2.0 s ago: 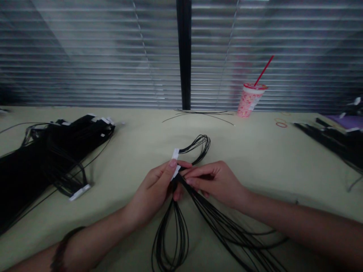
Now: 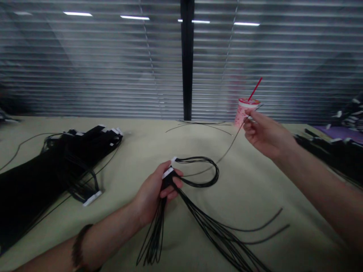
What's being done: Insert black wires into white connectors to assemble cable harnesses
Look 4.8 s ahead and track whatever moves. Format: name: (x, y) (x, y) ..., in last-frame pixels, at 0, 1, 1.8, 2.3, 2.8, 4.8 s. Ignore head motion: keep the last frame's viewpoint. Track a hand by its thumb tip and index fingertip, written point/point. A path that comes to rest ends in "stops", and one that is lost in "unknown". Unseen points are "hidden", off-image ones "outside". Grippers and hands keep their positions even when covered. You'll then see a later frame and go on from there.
black wire harness with white connectors: (170, 180) (176, 187) (176, 187) (176, 187) (179, 190) (192, 129)
left hand: (172, 162)/(183, 173) (180, 169)/(187, 187) (180, 167)/(185, 185) (180, 167)/(185, 184) (184, 169)/(188, 189) (192, 118)/(197, 123)
right hand: (243, 117)/(239, 118) (196, 186)/(197, 192) (196, 186)/(197, 191) (197, 185)/(197, 190) (196, 183)/(196, 189) (170, 166)/(154, 155)

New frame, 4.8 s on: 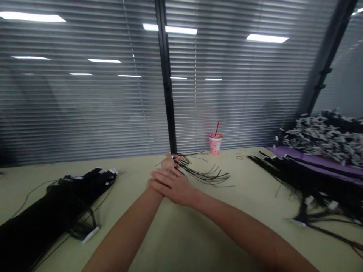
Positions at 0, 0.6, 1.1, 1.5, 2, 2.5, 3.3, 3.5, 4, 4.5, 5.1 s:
black wire harness with white connectors: (177, 162) (168, 187) (166, 191) (173, 195) (172, 194) (164, 189) (166, 188) (163, 186) (165, 193) (167, 197) (167, 198)
left hand: (176, 155)/(180, 157) (165, 175)/(172, 180) (164, 180)/(173, 184) (175, 185)/(179, 188) (174, 185)/(178, 194) (164, 180)/(170, 185) (164, 181)/(173, 188) (162, 181)/(170, 186) (165, 183)/(170, 186) (169, 183)/(175, 190) (170, 184)/(175, 194)
right hand: (160, 193)/(149, 186) (180, 189)/(180, 190) (176, 197)/(170, 196) (176, 194)/(176, 199) (176, 195)/(175, 197) (195, 165)/(192, 165) (197, 158)/(192, 159) (211, 144)/(205, 144) (175, 183)/(174, 192) (180, 191)/(181, 193) (180, 194)/(180, 199)

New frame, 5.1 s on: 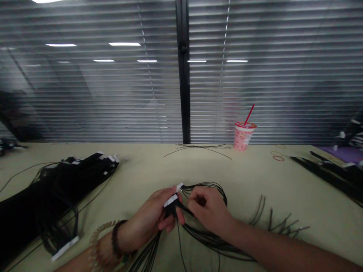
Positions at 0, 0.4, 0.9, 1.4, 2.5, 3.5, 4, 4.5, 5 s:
right hand: (192, 204)/(191, 210) (192, 204)/(191, 211) (188, 199)/(188, 206) (190, 196)/(188, 206) (186, 201)/(187, 210) (188, 198)/(188, 207) (190, 198)/(189, 207) (189, 197)/(189, 207) (193, 199)/(185, 193)

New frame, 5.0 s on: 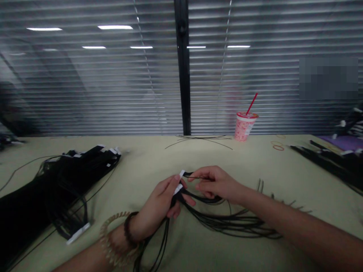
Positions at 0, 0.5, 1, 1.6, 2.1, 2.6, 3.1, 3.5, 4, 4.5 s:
black wire harness with white connectors: (178, 195) (176, 194) (176, 191) (178, 191) (182, 195) (185, 195) (187, 195) (189, 198) (174, 182) (173, 188)
left hand: (181, 176)/(187, 187) (179, 175)/(185, 185) (174, 172)/(183, 183) (177, 175)/(186, 183) (182, 180)/(190, 182) (185, 185)/(191, 183) (188, 187)/(195, 184) (191, 187)/(193, 200) (175, 173)/(182, 176) (173, 172)/(182, 181)
right hand: (195, 188)/(188, 183) (212, 170)/(212, 172) (190, 197)/(183, 202) (188, 196)/(181, 196) (191, 199)/(185, 203) (192, 199)/(188, 204) (193, 199)/(195, 208) (197, 202)/(197, 199) (240, 134)/(236, 130) (234, 125)/(231, 118)

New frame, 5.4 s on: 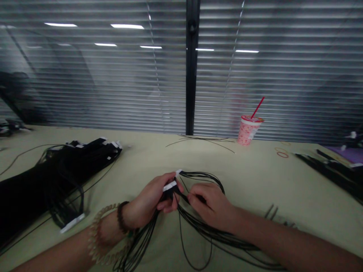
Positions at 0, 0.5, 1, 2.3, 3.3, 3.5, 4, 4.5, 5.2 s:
black wire harness with white connectors: (171, 191) (171, 191) (171, 193) (171, 192) (177, 202) (176, 206) (178, 207) (177, 206) (175, 209)
left hand: (177, 177)/(183, 190) (178, 174)/(184, 192) (178, 173)/(183, 192) (177, 175)/(184, 191) (184, 180)/(188, 203) (186, 182)/(189, 208) (187, 184)/(190, 209) (187, 183)/(189, 208) (187, 186)/(186, 212)
right hand: (191, 196)/(197, 206) (191, 198)/(197, 205) (192, 196)/(198, 204) (191, 199)/(197, 206) (191, 191)/(193, 201) (193, 193)/(196, 203) (193, 194)/(196, 203) (193, 192)/(190, 198) (191, 193)/(191, 207)

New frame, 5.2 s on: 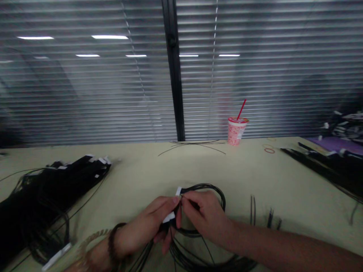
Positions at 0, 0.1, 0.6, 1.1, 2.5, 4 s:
black wire harness with white connectors: (170, 222) (169, 221) (164, 199) (167, 195) (164, 196) (168, 205)
left hand: (180, 197)/(181, 224) (180, 194)/(181, 220) (166, 180)/(174, 193) (168, 180)/(178, 187) (169, 183)/(176, 188) (173, 183)/(178, 201)
right hand: (184, 203)/(186, 218) (184, 203)/(184, 215) (197, 175)/(199, 182) (181, 218)/(178, 214) (218, 156)/(214, 159) (190, 200)/(195, 208)

